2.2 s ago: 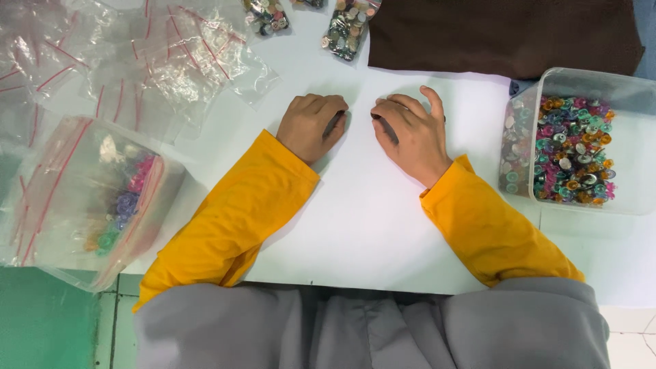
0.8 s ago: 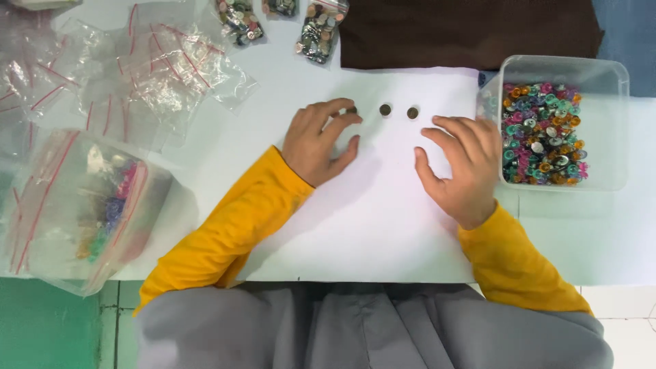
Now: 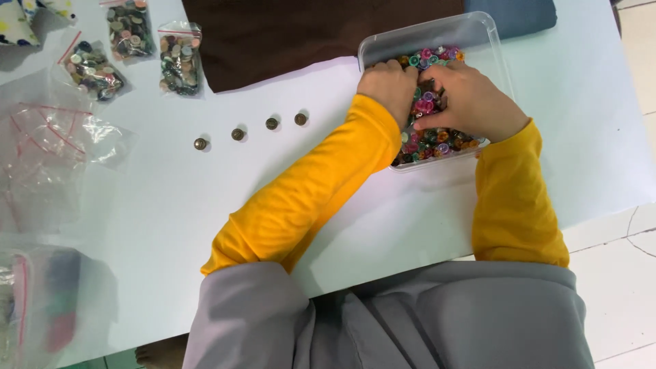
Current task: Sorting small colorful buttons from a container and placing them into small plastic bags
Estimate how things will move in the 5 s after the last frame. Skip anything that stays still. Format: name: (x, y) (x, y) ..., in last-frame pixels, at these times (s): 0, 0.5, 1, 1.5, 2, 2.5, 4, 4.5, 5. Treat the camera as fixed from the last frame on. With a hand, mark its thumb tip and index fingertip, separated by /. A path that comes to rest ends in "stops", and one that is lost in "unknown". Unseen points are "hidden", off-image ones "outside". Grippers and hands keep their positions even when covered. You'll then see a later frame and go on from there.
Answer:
round bronze button: hidden hidden hidden hidden hidden (336, 119) (279, 140) stops
left hand: (410, 114)/(406, 80) (403, 78)/(414, 68) (416, 84)/(426, 58) (411, 86)/(411, 89) (416, 91)/(417, 79) (330, 131)/(334, 117) (269, 153)/(272, 146) stops
right hand: (417, 131)/(421, 84) (433, 82)/(428, 78) (442, 70)/(433, 73) (424, 99)/(424, 85) (434, 92)/(438, 84) (409, 102)/(408, 102) (308, 145)/(302, 141) (298, 147)/(297, 139) (295, 147)/(295, 139)

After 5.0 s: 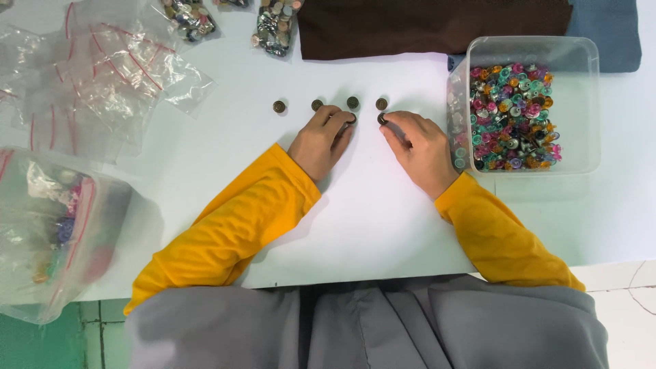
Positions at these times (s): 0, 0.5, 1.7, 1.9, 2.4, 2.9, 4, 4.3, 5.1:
left hand: (349, 128)/(351, 119) (399, 157)/(407, 142) (509, 92)/(499, 91) (516, 75)/(519, 69) (473, 104)/(505, 82) (478, 104)/(479, 109) (478, 89)/(504, 76) (496, 89)/(504, 78) (427, 135)/(428, 127)
right hand: (382, 127)/(386, 119) (433, 162)/(433, 150) (523, 106)/(537, 95) (540, 92)/(543, 84) (510, 136)/(510, 116) (541, 101)/(532, 96) (512, 128)/(509, 107) (513, 114)/(518, 111) (528, 102)/(546, 90)

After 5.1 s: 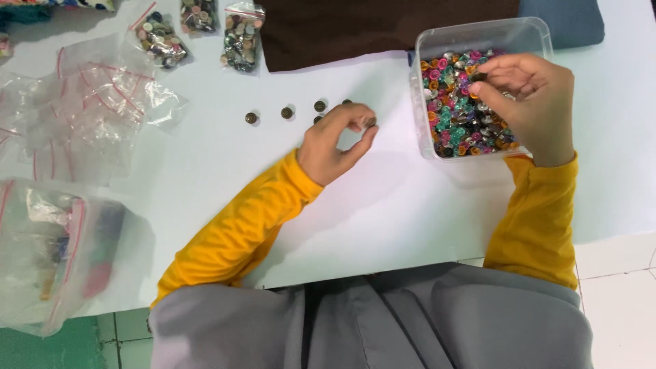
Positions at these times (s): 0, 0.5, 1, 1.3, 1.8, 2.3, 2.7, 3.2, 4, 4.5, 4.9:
round bronze button: (369, 122) (235, 136) (247, 136) (247, 134) (248, 130) (251, 130) stops
round bronze button: (479, 77) (309, 140) (287, 132) (288, 129) (287, 125) (293, 125) stops
left hand: (372, 129)/(370, 120) (237, 138)/(236, 131) (249, 141)/(241, 138) (247, 141)/(243, 137) (244, 138)/(244, 133) (264, 146)/(266, 137) (449, 134)/(458, 121) (447, 101)/(456, 85) (451, 130)/(461, 119) (475, 107)/(481, 108) (468, 108)/(469, 113)
right hand: (470, 87)/(483, 72) (297, 143)/(294, 136) (269, 131)/(276, 135) (276, 127)/(278, 131) (277, 127)/(278, 127) (311, 138)/(311, 131) (485, 128)/(488, 90) (468, 131)/(474, 93) (495, 93)/(488, 81) (504, 78)/(499, 69) (503, 79)/(498, 70)

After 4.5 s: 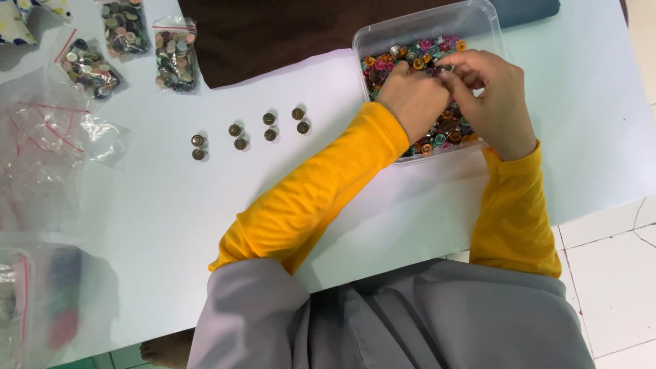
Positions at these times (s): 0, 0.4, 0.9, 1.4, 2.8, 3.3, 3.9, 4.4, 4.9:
round bronze button: hidden hidden hidden (173, 148) (101, 192) stops
small clear zip bag with red seal: hidden hidden hidden hidden hidden (99, 149) (65, 153) (98, 170) (117, 143)
left hand: (428, 101)/(434, 101) (423, 101)/(425, 106) (434, 97)/(428, 88) (174, 148)/(180, 143) (108, 161)/(84, 149) (88, 166)/(86, 159) (97, 165)/(80, 147) (115, 166)/(111, 159) (110, 170)/(118, 158)
right hand: (445, 74)/(438, 66) (444, 75)/(437, 66) (457, 67)/(449, 61) (357, 109)/(353, 100) (122, 151)/(110, 142) (119, 157)/(101, 144) (71, 134)/(75, 135) (95, 170)/(97, 174) (111, 113)/(119, 122)

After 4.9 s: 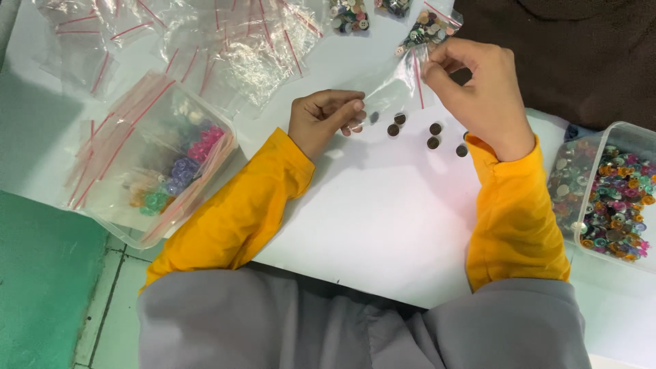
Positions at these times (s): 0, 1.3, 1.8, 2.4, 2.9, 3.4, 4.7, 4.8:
round bronze button: (357, 127) (357, 127) (357, 127) (362, 123) (376, 151) (376, 151) (368, 128) (363, 130)
round bronze button: (374, 117) (374, 117) (374, 117) (372, 120) (373, 106) (335, 102) (345, 127) (343, 130)
small clear zip bag with red seal: (395, 90) (350, 100) (337, 93) (340, 90) (349, 112) (338, 89) (352, 120) (350, 117)
left hand: (358, 105)/(362, 97) (375, 118)/(348, 67) (364, 112)/(329, 53) (362, 108)/(339, 58) (375, 133)/(362, 80) (360, 106)/(334, 54) (380, 139)/(361, 85) (383, 135)/(357, 79)
right hand: (431, 69)/(431, 80) (361, 95)/(362, 101) (380, 97)/(377, 92) (369, 127)/(364, 122) (366, 107)/(363, 103) (378, 162)/(371, 141) (368, 126)/(363, 132) (371, 117)/(366, 135)

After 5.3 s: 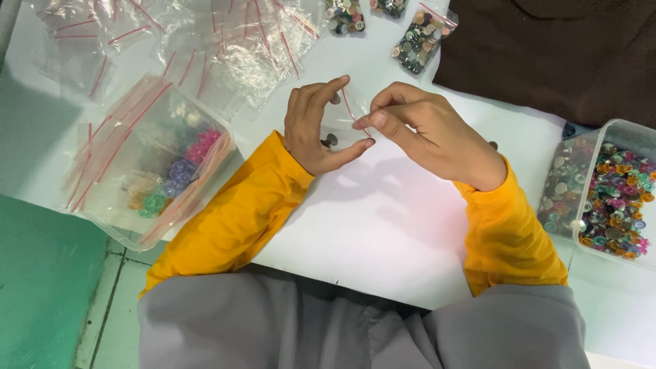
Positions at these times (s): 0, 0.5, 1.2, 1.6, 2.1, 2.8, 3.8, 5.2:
round bronze button: (389, 119) (389, 119) (389, 119) (387, 124) (389, 104) hidden hidden hidden
round bronze button: (493, 146) (493, 146) (493, 146) (493, 146) hidden hidden hidden (474, 111)
round bronze button: (488, 160) (488, 160) (488, 160) (488, 160) hidden hidden hidden (471, 116)
small clear zip bag with red seal: (343, 120) (343, 114) (331, 102) (337, 104) (342, 107) (345, 108) (438, 126) (436, 128)
left hand: (375, 139)/(346, 77) (365, 136)/(345, 79) (352, 120)/(321, 72) (356, 121)/(328, 71) (362, 124)/(337, 74) (362, 126)/(344, 79) (454, 148)/(457, 98) (449, 151)/(453, 98)
right hand: (374, 110)/(360, 131) (362, 144)/(352, 121) (386, 139)/(386, 144) (397, 140)/(390, 125) (383, 105)/(384, 105) (401, 113)/(401, 88) (474, 136)/(466, 121) (469, 130)/(471, 101)

